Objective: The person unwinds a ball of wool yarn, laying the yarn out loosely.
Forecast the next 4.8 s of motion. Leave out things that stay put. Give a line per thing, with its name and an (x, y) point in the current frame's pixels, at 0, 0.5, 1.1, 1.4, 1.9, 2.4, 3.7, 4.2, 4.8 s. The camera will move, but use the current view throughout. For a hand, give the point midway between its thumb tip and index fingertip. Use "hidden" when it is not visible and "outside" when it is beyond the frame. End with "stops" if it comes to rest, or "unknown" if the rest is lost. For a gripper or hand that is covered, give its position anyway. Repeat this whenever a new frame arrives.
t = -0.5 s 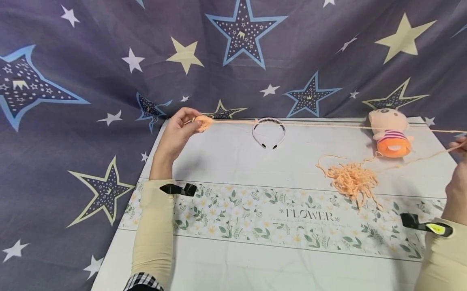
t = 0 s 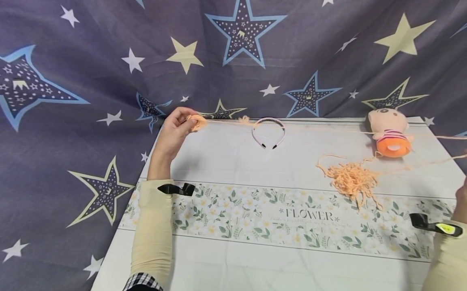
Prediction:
ball of orange wool yarn: (197, 122) (194, 120) (199, 120) (201, 121) (205, 121) (216, 124) (223, 126) (218, 125) (213, 123)
left hand: (192, 117) (189, 114) (193, 111) (196, 114) (199, 116) (210, 117) (215, 123) (209, 121) (205, 120)
right hand: outside (464, 153) (415, 158) (390, 163) (377, 156) (327, 135) (264, 126) (306, 115) (361, 111)

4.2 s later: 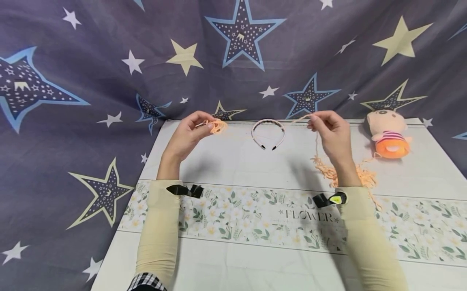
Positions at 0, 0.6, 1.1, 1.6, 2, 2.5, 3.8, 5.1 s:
ball of orange wool yarn: (217, 127) (213, 125) (213, 124) (206, 124) (201, 121) (201, 121) (212, 123) (224, 128)
left hand: (209, 124) (205, 122) (204, 123) (196, 122) (191, 119) (192, 117) (206, 118) (217, 124)
right hand: (305, 117) (360, 114) (388, 121) (416, 125) (433, 128) (413, 143) (327, 132) (228, 145)

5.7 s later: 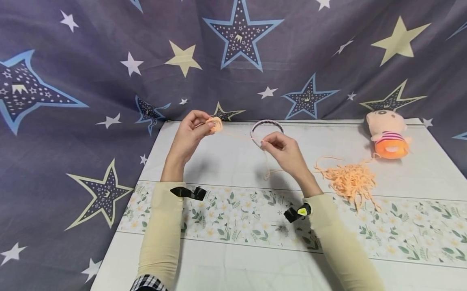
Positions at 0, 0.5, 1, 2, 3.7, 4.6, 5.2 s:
ball of orange wool yarn: (215, 125) (208, 125) (209, 126) (205, 127) (198, 126) (199, 124) (203, 125)
left hand: (207, 121) (202, 121) (202, 122) (198, 122) (192, 121) (192, 120) (196, 120)
right hand: (257, 143) (292, 134) (314, 130) (382, 137) unknown

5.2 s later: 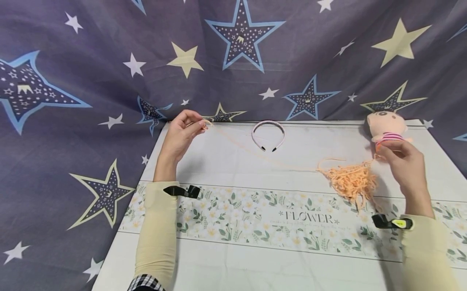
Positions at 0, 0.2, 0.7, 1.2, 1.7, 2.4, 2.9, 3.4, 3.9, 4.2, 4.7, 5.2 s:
ball of orange wool yarn: (205, 125) (209, 127) (215, 129) (218, 130) (217, 130) (213, 128) (214, 128) (213, 127) (215, 127) (216, 134) (220, 144) (230, 148)
left hand: (198, 121) (201, 122) (208, 125) (210, 125) (210, 125) (207, 127) (206, 126) (206, 125) (209, 126) (210, 132) (214, 140) (223, 146)
right hand: (373, 146) (349, 139) (276, 140) (237, 149) (243, 140) (291, 120) (308, 122) (312, 128) (312, 131) (311, 136) (307, 144) (308, 147)

